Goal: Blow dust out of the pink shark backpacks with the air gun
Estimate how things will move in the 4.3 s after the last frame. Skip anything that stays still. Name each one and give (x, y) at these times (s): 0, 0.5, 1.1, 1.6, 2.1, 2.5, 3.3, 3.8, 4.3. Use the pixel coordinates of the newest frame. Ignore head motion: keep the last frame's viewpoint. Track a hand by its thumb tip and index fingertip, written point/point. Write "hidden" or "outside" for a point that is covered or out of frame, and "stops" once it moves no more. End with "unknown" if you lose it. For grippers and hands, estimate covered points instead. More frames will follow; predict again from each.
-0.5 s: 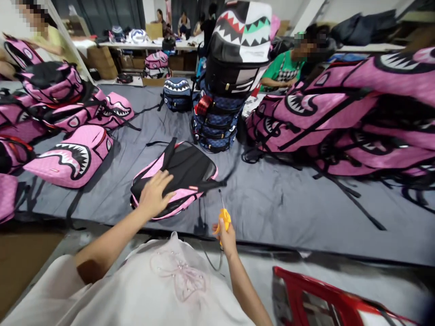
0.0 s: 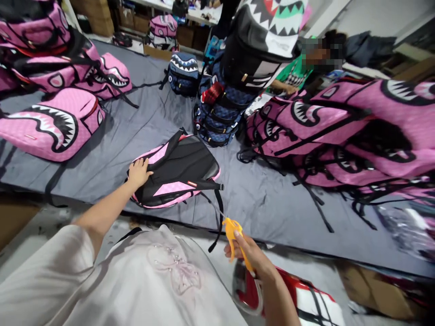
yellow air gun: (233, 232) (202, 166) (191, 178) (224, 197) (237, 196) (219, 216) (176, 231) (182, 232) (182, 241)
pink shark backpack: (175, 171) (178, 177) (182, 185) (178, 180) (178, 180) (181, 178) (186, 178) (187, 177) (188, 175)
right hand: (229, 226)/(226, 236) (195, 173)/(199, 182) (189, 175)/(196, 182) (222, 196)/(232, 202) (229, 205)/(234, 213) (217, 218)/(227, 223) (174, 237)/(183, 233) (179, 239)/(186, 237) (178, 247)/(185, 242)

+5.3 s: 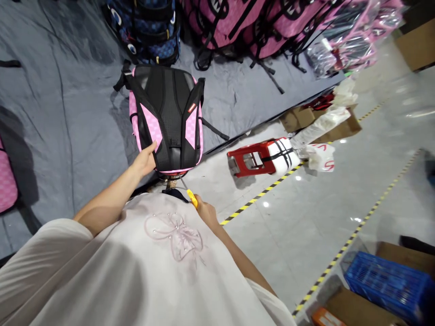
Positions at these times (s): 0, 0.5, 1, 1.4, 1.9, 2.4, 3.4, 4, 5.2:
yellow air gun: (192, 197) (191, 192) (203, 182) (206, 187) (187, 173) (169, 160) hidden (186, 161) (190, 156)
pink shark backpack: (165, 120) (165, 122) (194, 89) (160, 119) (181, 130) (180, 129) (159, 134) (173, 128) (161, 129)
left hand: (160, 143)/(164, 145) (176, 166)/(188, 149) (181, 130)/(170, 116) (164, 170)/(168, 151) (181, 136)/(189, 131) (175, 120)/(174, 119) (151, 114)/(148, 126) (163, 107)/(156, 118) (162, 111)/(156, 122)
right hand: (193, 207)/(194, 200) (191, 195)/(191, 195) (200, 187)/(199, 177) (205, 192)/(202, 190) unknown

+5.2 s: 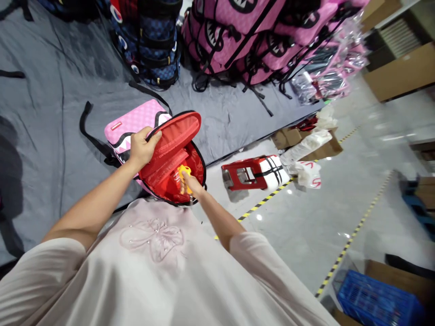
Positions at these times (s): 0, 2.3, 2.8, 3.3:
yellow air gun: (184, 173) (187, 144) (191, 149) (197, 138)
pink shark backpack: (158, 149) (157, 142) (156, 143) (163, 143)
left hand: (160, 133)/(153, 143) (178, 184)/(181, 181) (174, 187)/(176, 186) (137, 130)/(127, 131)
right hand: (183, 170)/(183, 178) (187, 150)/(190, 142) (179, 149)/(189, 145) (194, 143)/(204, 145)

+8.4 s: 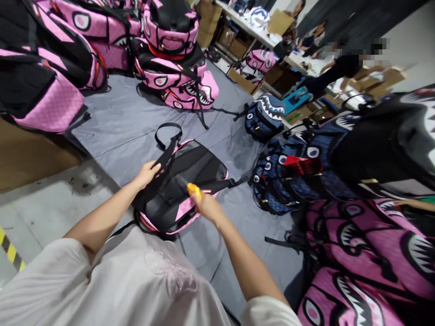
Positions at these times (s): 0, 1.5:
left hand: (160, 163)/(162, 163) (173, 177)/(172, 169)

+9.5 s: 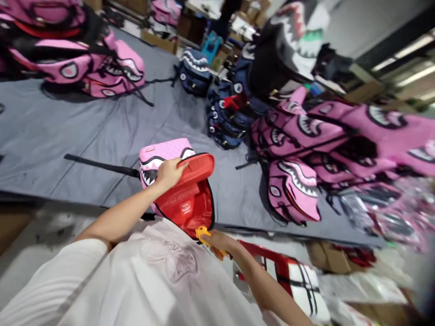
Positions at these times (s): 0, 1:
yellow air gun: (203, 235) (189, 205)
pink shark backpack: (177, 186) (190, 182)
left hand: (186, 162)/(182, 170) (198, 162)/(189, 165)
right hand: (201, 233)/(207, 244) (192, 201)/(185, 208)

